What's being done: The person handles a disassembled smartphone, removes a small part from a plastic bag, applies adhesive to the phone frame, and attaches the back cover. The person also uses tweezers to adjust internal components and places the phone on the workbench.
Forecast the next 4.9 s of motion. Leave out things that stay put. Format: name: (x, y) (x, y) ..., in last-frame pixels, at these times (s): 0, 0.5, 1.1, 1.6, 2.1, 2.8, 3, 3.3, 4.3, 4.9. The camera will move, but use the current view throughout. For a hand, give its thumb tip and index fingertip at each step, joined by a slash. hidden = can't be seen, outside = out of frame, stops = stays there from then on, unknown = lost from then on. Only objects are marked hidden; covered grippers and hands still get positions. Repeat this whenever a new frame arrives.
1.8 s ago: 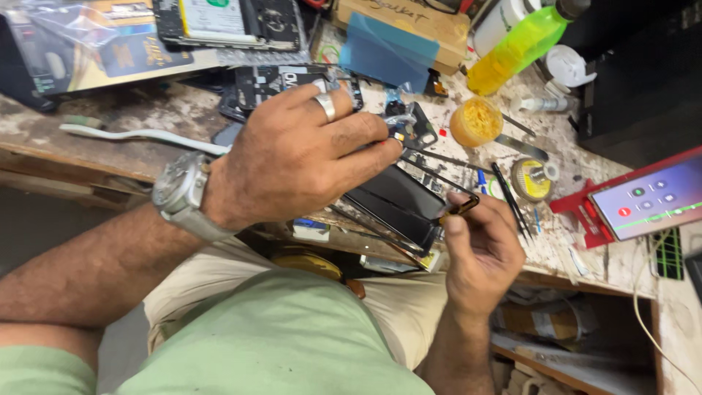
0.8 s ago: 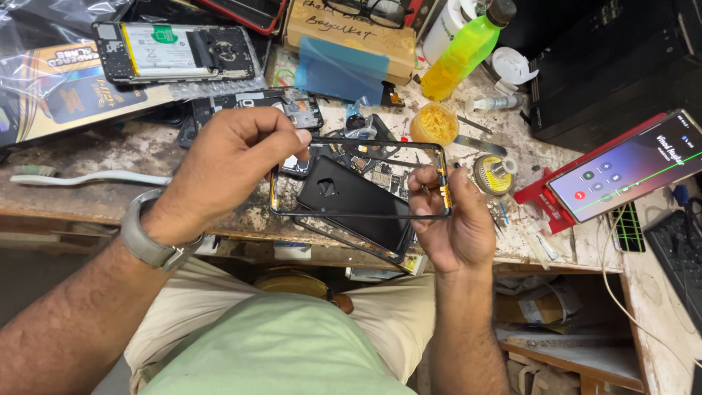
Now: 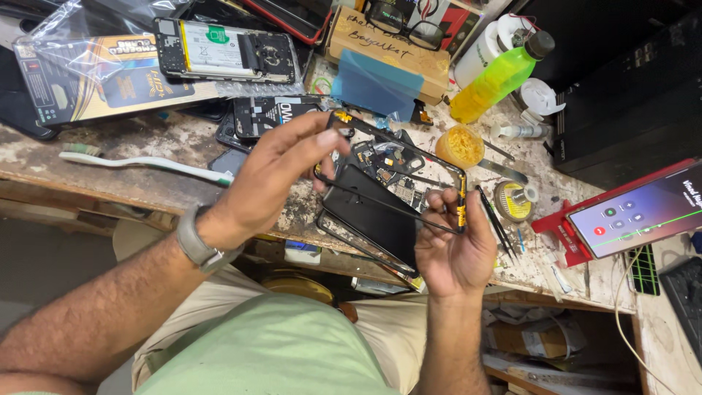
black phone frame with yellow tabs: (392, 172) (379, 183) (362, 205) (363, 227) (370, 233) (377, 243) (376, 245) (376, 246) (375, 251) (373, 255)
left hand: (330, 142)/(349, 127) (343, 222)/(329, 89) (331, 193)/(338, 122) (338, 235)/(343, 145) (348, 251)/(350, 152) (361, 271)/(362, 170) (361, 273)/(361, 170) (360, 276)/(361, 173) (353, 280)/(356, 181) (352, 288)/(362, 186)
right hand: (481, 196)/(450, 197) (463, 205)/(437, 208) (471, 219)/(491, 206) (434, 207)/(435, 196) (424, 212)/(435, 203) (383, 209)/(391, 203) (378, 211)/(388, 207) (377, 215)/(386, 212) (372, 225)/(383, 217) (371, 225)/(384, 218)

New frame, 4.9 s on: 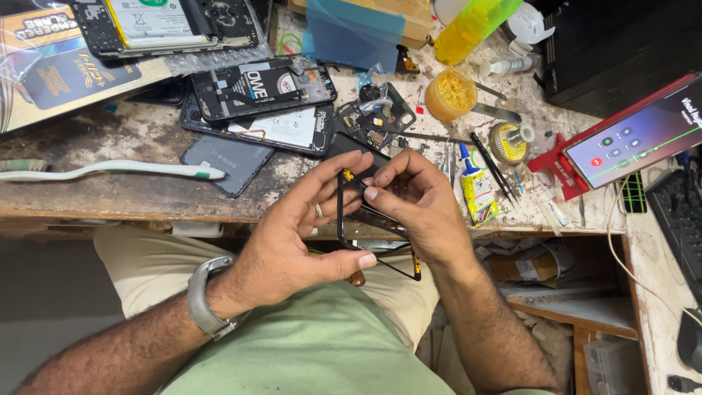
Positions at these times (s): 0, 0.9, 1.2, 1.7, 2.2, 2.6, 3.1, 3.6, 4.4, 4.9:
left hand: (367, 263)/(359, 155) (368, 267)/(356, 160) (366, 268)/(354, 159) (364, 259)/(353, 155) (376, 268)/(360, 156) (377, 268)/(366, 156) (357, 248)/(353, 151) (364, 254)/(355, 151) (364, 258)/(356, 157) (361, 249)/(363, 159)
right hand: (371, 192)/(383, 182) (370, 197)/(372, 183) (368, 194)/(370, 185) (367, 189)/(366, 177) (370, 186)/(374, 181) (374, 187)/(374, 179) (398, 182)/(388, 172) (387, 204)/(388, 190) (384, 197)/(386, 189) (387, 195)/(392, 189)

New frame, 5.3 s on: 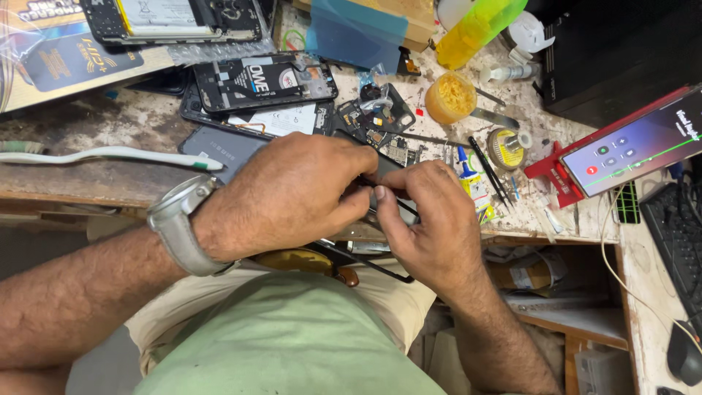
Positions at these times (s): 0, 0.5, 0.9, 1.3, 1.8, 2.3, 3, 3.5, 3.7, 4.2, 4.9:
black phone frame with yellow tabs: (364, 230) (370, 215) (371, 213) (368, 213) (368, 213) (362, 208) (359, 217) (361, 211) (372, 210) (376, 209) (375, 216)
silver curved tweezers: (453, 167) (453, 167) (453, 167) (453, 167) (453, 167) (453, 167) (453, 167) (453, 167) (453, 167) (469, 154) (496, 196)
left hand: (368, 198)/(360, 177) (364, 182)/(355, 171) (364, 180)/(354, 173) (367, 181)/(357, 168) (367, 182)/(357, 168) (364, 171)/(364, 155) (363, 250)/(342, 131) (345, 217)/(329, 128) (354, 211)/(340, 127) (357, 200)/(343, 127) (361, 210)/(348, 133)
right hand: (383, 193)/(391, 185) (390, 194)/(399, 177) (390, 185)/(398, 179) (388, 183)/(397, 178) (385, 181)/(395, 178) (384, 180)/(391, 175) (360, 192)/(363, 194) (440, 192)/(451, 181) (445, 198)/(458, 182) (475, 187)/(469, 175) (505, 214)/(509, 213)

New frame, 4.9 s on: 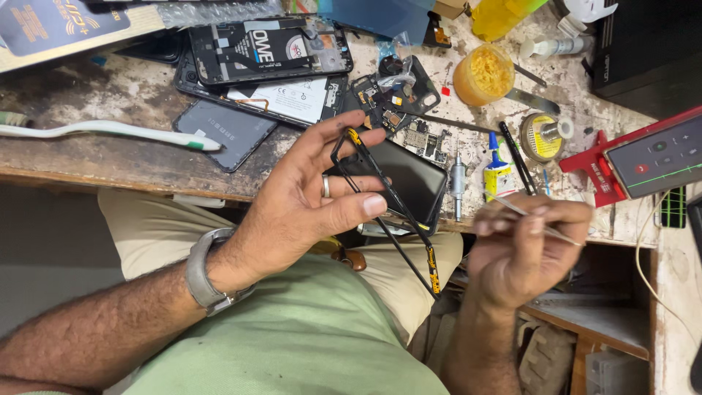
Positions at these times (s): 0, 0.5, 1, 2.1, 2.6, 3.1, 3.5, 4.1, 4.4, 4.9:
black phone frame with yellow tabs: (387, 212) (391, 218) (392, 219) (392, 218) (388, 217) (391, 222) (396, 233) (395, 235) (397, 238) (392, 232)
silver curved tweezers: (535, 221) (458, 222) (448, 224) (446, 204) (444, 215) (532, 203) (450, 204) (433, 206) (430, 205) (444, 219)
left hand: (371, 205)/(363, 115) (375, 212)/(367, 121) (379, 215)/(369, 122) (377, 215)/(368, 122) (372, 213)/(362, 121) (375, 223)/(367, 128) (389, 259)/(380, 140) (390, 264)/(383, 145) (390, 266)/(384, 148) (385, 257)/(377, 138)
right hand: (533, 217)/(538, 216) (451, 223)/(476, 217) (440, 226)/(465, 222) (452, 212)/(466, 204) (447, 222)/(466, 216) (582, 199)/(551, 196) (412, 198)/(412, 185) (396, 195)/(396, 188) (395, 191)/(397, 183) (407, 210)/(405, 193)

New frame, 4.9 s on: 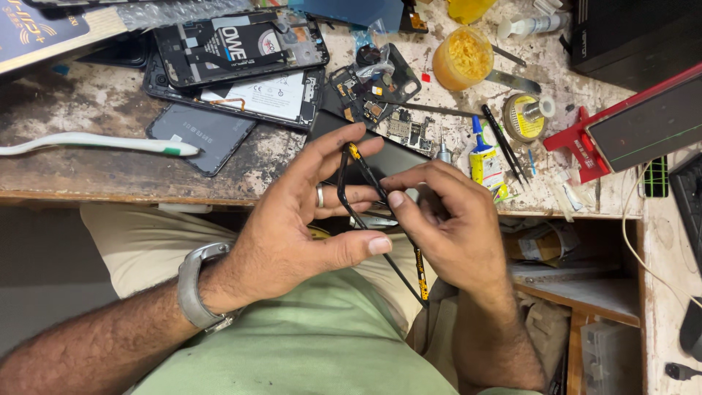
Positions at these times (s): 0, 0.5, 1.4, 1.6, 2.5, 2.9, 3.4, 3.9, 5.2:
black phone frame with yellow tabs: (383, 223) (381, 225) (378, 218) (377, 220) (379, 217) (379, 218) (367, 205) (370, 204) (390, 204)
silver curved tweezers: (431, 206) (422, 206) (435, 194) (435, 194) (416, 197) (411, 197) (429, 195) (402, 236) hidden
left hand: (377, 248)/(360, 129) (376, 252)/(358, 132) (356, 216)/(348, 123) (356, 216)/(347, 123) (372, 248)/(349, 127) (370, 252)/(351, 130) (343, 223)/(344, 130) (355, 202)/(341, 176) (341, 166)/(353, 165)
right hand: (396, 200)/(393, 183) (389, 199)/(388, 185) (396, 198)/(390, 180) (396, 196)/(391, 177) (389, 194)/(389, 179) (388, 191)/(390, 179) (397, 187)/(406, 179) (388, 203)/(394, 196) (432, 170)/(434, 161)

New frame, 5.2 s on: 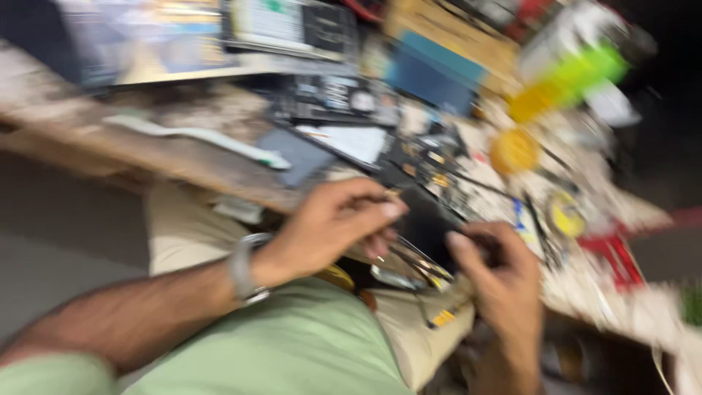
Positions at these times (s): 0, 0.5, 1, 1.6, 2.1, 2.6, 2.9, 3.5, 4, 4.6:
black phone frame with yellow tabs: (422, 258) (420, 233) (406, 233) (401, 236) (441, 230) (441, 238) (457, 240) (491, 200) (421, 176) (421, 180)
opened phone body with white battery and green sticker: (287, 27) (287, 27) (287, 27) (287, 27) (287, 27) (287, 25) outside (370, 154) (394, 174) (388, 180)
silver curved tweezers: hidden (542, 214) (537, 240) stops
left hand: (387, 212)/(396, 214) (369, 189)/(377, 197) (347, 174)/(362, 186) (357, 166)/(362, 182) (287, 45)/outside (285, 27)/outside outside (336, 119)/(392, 118) (385, 176)/(406, 142) (387, 170)/(403, 141)
right hand: (465, 239)/(469, 232) (537, 222)/(543, 206) (514, 251)/(463, 231) (456, 262)/(398, 246) (486, 269)/(424, 238) (486, 277)/(425, 244) (498, 284)/(441, 243) (484, 272)/(477, 217) (398, 242)/(434, 195) (416, 238)/(435, 195)

